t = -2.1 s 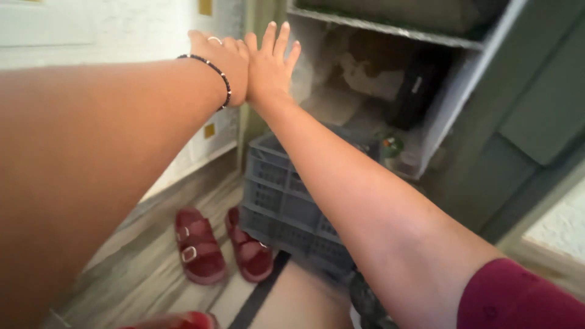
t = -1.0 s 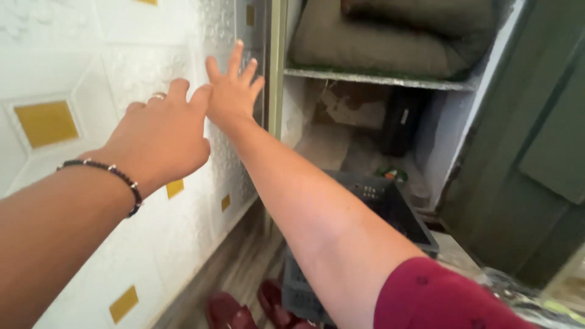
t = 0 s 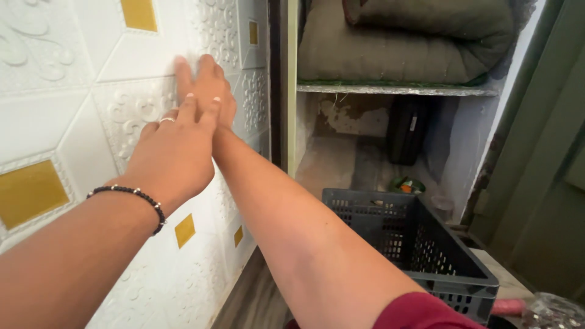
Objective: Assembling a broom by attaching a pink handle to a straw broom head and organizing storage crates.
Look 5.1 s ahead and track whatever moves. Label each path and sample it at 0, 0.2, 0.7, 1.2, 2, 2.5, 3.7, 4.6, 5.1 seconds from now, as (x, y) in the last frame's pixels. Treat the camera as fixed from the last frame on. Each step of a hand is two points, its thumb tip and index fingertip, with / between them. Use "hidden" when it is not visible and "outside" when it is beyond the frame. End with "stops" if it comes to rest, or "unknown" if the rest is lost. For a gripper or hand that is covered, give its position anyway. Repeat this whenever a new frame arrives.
olive green metal cabinet door (left leaf): (289, 101) (289, 101) (289, 101) (289, 101) (310, 112) (275, 115) (282, 108) (280, 172) (244, 174)
left hand: (193, 150)/(209, 102) (195, 150)/(210, 103) (205, 149)/(223, 103) (215, 152)/(235, 105) (231, 132)/(255, 77) (231, 121)/(243, 69) (301, 76)/(275, 25) (275, 50)/(274, 51) unknown
right hand: (179, 68)/(200, 68) (193, 63)/(214, 56) (200, 104)/(230, 72) (248, 82)/(243, 54) (284, 50)/(319, 19) (263, 49)/(280, 39) (271, 41)/(282, 40) unknown

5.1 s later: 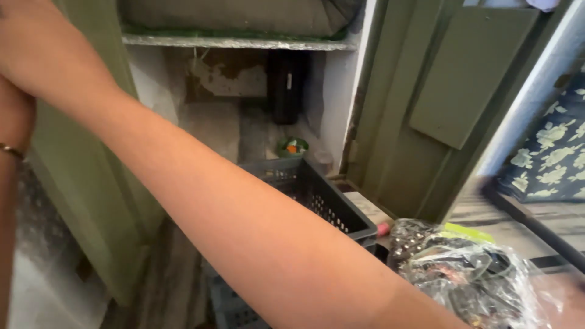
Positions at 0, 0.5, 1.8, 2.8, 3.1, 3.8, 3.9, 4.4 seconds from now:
olive green metal cabinet door (left leaf): (96, 178) (146, 217) stops
dark grey plastic crate: (292, 215) (292, 215) (292, 215) (271, 254) (272, 256) (263, 252) (261, 252) (254, 253)
right hand: outside (183, 101)/(174, 78) (287, 225)/(282, 208) (301, 221)/(300, 223) (301, 218)/(302, 219) (300, 224)/(303, 227) (301, 225)/(303, 227) (302, 231)/(293, 215)

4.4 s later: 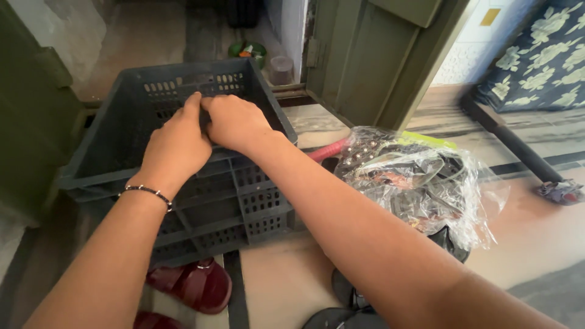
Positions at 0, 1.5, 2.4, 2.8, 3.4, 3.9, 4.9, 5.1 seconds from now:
dark grey plastic crate: (187, 164) (184, 164) (175, 162) stops
left hand: (202, 131)/(195, 93) (213, 137)/(219, 129) (257, 124)/(252, 100) (296, 120)/(295, 91) (305, 127)/(311, 126) (318, 144)/(306, 131) (312, 184)/(312, 148) (312, 176)/(312, 144)
right hand: (213, 126)/(204, 109) (210, 166)/(202, 149) (251, 117)/(244, 115) (291, 96)/(288, 88) (296, 132)/(297, 114) (291, 162)/(287, 144) (294, 175)/(289, 161) (293, 180)/(289, 163)

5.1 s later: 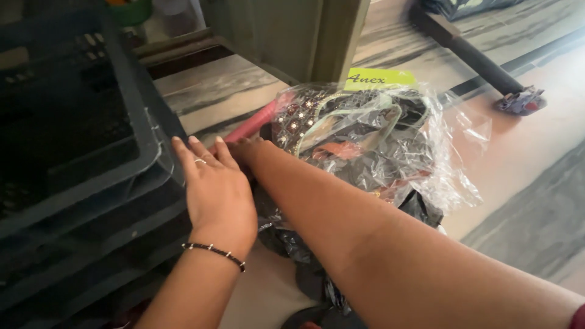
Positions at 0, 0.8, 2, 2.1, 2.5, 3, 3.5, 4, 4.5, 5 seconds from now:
straw broom with pink handle: (253, 123) (253, 123) (287, 90) (287, 91) (296, 90) (306, 103) (293, 118) (281, 142) (276, 177) (350, 128)
left hand: (225, 182)/(214, 134) (232, 188)/(225, 140) (236, 184)/(224, 141) (235, 179)/(224, 137) (229, 167)/(219, 125) (222, 179)/(215, 135) (221, 179)/(213, 143) (239, 175)/(206, 141) (238, 177)/(216, 143) (231, 189)/(208, 136)
right hand: (222, 171)/(214, 148) (228, 165)/(220, 148) (232, 170)/(226, 156) (233, 169)/(226, 154) (228, 161)/(221, 141) (230, 184)/(221, 164) (225, 197)/(219, 179) (223, 190)/(222, 178) (239, 189)/(238, 179) (235, 177)/(235, 170)

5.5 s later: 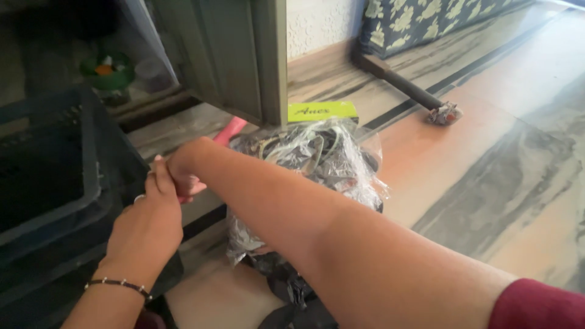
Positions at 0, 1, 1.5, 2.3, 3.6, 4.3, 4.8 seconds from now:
straw broom with pink handle: (224, 137) (68, 151) outside outside outside outside outside
left hand: (168, 210)/(151, 157) outside outside outside outside outside outside
right hand: (192, 195)/(190, 199) outside outside outside outside outside outside

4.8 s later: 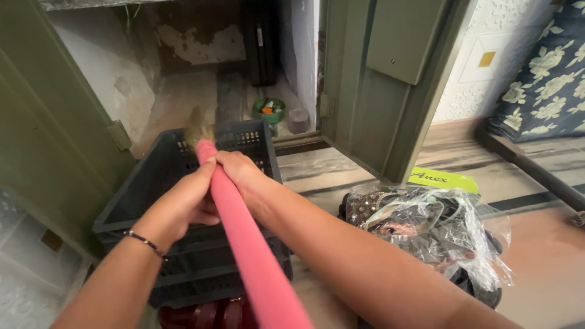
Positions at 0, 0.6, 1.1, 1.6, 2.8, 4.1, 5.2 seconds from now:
straw broom with pink handle: (222, 187) (218, 189) (205, 200) (207, 203) (219, 212) (284, 168) (265, 203)
left hand: (211, 159)/(229, 185) (202, 166)/(200, 182) (194, 163)/(193, 163) (207, 172)/(208, 173) (206, 173)/(206, 175) (203, 158)/(205, 162) (207, 163)/(212, 163)
right hand: (214, 154)/(206, 165) (207, 161)/(203, 169) (188, 171)/(187, 187) (199, 173)/(189, 189) (194, 187)/(196, 203) (240, 156)/(230, 175) (222, 185)/(226, 193)

